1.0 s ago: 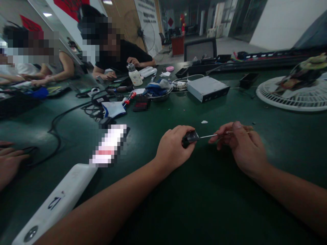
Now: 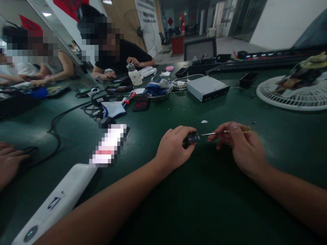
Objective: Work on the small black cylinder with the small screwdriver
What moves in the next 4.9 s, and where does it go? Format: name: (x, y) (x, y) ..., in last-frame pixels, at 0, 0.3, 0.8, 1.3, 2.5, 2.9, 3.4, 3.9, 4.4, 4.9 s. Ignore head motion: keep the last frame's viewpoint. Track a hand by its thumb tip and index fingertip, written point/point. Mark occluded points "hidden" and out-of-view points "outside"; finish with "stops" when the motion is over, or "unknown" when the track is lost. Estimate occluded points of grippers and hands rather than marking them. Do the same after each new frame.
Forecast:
small black cylinder: (191, 139) (192, 140) (192, 139) (192, 140) (192, 137) (192, 137) (194, 140) (195, 142) (197, 143) (198, 146)
small screwdriver with amber handle: (227, 132) (227, 132) (227, 132) (227, 132) (226, 127) (228, 125) (230, 126) (229, 125) (229, 126) (225, 126)
left hand: (193, 142)/(196, 133) (195, 143)/(197, 133) (194, 143)/(198, 134) (195, 143)/(199, 134) (193, 141)/(195, 131) (194, 143)/(197, 132) (198, 145)/(200, 135) (200, 147)/(202, 137) (200, 148)/(204, 138) (200, 149)/(206, 142)
right hand: (229, 121)/(216, 133) (231, 122)/(218, 132) (232, 122)/(218, 132) (228, 123)/(216, 132) (208, 141)/(219, 140) (207, 145)/(221, 139) (209, 141)/(225, 140) (209, 144)/(226, 142) (209, 143)/(225, 140) (205, 145)/(219, 139)

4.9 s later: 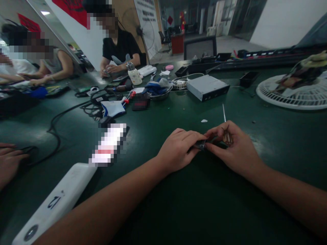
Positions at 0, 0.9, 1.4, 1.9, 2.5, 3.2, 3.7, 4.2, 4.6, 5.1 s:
small black cylinder: (198, 145) (187, 136) (187, 136) (188, 137) (190, 138) stops
small screwdriver with amber handle: (225, 125) (221, 138) (222, 139) (224, 134) stops
left hand: (200, 148)/(206, 141) (188, 139)/(191, 131) (188, 139)/(191, 131) (192, 140)/(192, 130) (194, 141)/(195, 131) (196, 143)/(196, 133) (195, 142)/(196, 132) (195, 142)/(196, 132) (196, 143)/(197, 133) (196, 144)/(198, 135)
right hand: (205, 144)/(218, 138) (222, 133)/(207, 138) (223, 131)/(210, 139) (227, 125)/(214, 136) (230, 122)/(216, 137) (233, 122)/(218, 136) (234, 122)/(218, 137) (231, 122)/(217, 137) (226, 122)/(214, 137) (228, 123)/(215, 138)

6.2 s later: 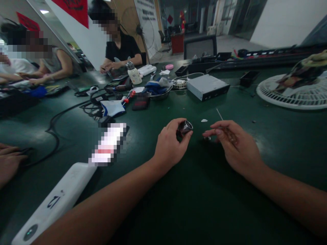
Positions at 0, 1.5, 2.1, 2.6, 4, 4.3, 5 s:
small black cylinder: (185, 128) (198, 146) (185, 134) (187, 134) (190, 137) stops
small screwdriver with amber handle: (226, 127) (225, 126) (225, 134) (224, 140) (227, 137) stops
left hand: (190, 132)/(187, 121) (202, 151)/(206, 142) (188, 136)/(187, 127) (189, 137)/(189, 130) (194, 141)/(195, 132) stops
right hand: (213, 131)/(209, 128) (205, 143)/(218, 137) (231, 129)/(213, 132) (226, 132)/(211, 140) (231, 127)/(215, 137) (230, 127)/(215, 139) (231, 125)/(216, 136)

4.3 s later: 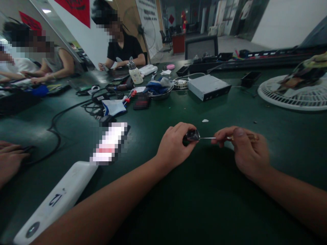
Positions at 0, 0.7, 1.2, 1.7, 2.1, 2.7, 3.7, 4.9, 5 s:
small black cylinder: (191, 137) (191, 137) (191, 138) (190, 137) (191, 138) (193, 139) (190, 132) (200, 143) (195, 139)
small screwdriver with amber handle: (228, 138) (229, 136) (229, 138) (227, 136) (227, 135) (228, 135) (216, 130) (226, 125) (231, 126)
left hand: (195, 140)/(196, 132) (195, 141)/(196, 132) (195, 141)/(196, 133) (193, 140)/(195, 132) (196, 141)/(196, 132) (196, 142)/(198, 132) (196, 136)/(194, 125) (204, 148)/(208, 138) (199, 143)/(201, 132)
right hand: (232, 128)/(216, 139) (233, 126)/(217, 137) (233, 127)/(216, 138) (231, 126)/(216, 137) (228, 124)/(214, 137) (229, 121)/(216, 137) (208, 143)/(210, 142) (208, 140)/(217, 134) (220, 130)/(218, 128)

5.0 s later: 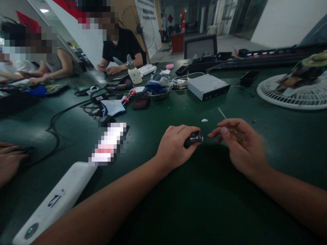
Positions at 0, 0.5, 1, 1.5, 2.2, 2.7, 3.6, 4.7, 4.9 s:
small screwdriver with amber handle: (230, 125) (224, 132) (224, 131) (225, 132) (226, 130) stops
left hand: (198, 142)/(200, 132) (192, 139)/(193, 131) (193, 140)/(194, 133) (194, 140)/(195, 132) (195, 141)/(196, 133) (196, 141)/(196, 132) (196, 141)/(197, 131) (196, 142)/(198, 132) (195, 138)/(195, 129)
right hand: (219, 129)/(217, 127) (220, 127)/(211, 132) (219, 125)/(212, 134) (223, 124)/(214, 132) (223, 124)/(213, 132) (221, 124)/(212, 133) (220, 125)/(212, 133) (223, 122)/(215, 135) (226, 124)/(216, 129)

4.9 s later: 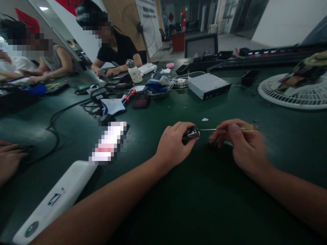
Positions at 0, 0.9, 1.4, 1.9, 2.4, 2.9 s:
small black cylinder: (191, 133) (191, 133) (197, 140) (199, 142) (198, 143) (187, 134)
small dark end cap: hidden (215, 136) (205, 138) hidden hidden hidden
left hand: (196, 137)/(195, 128) (196, 138)/(195, 128) (202, 146)/(202, 135) (203, 149)/(206, 138) (202, 147)/(206, 138) (190, 137)/(190, 128)
right hand: (227, 122)/(217, 128) (215, 140)/(222, 134) (210, 140)/(225, 136) (207, 141)/(223, 135) (207, 139)/(215, 133) (229, 127)/(214, 133)

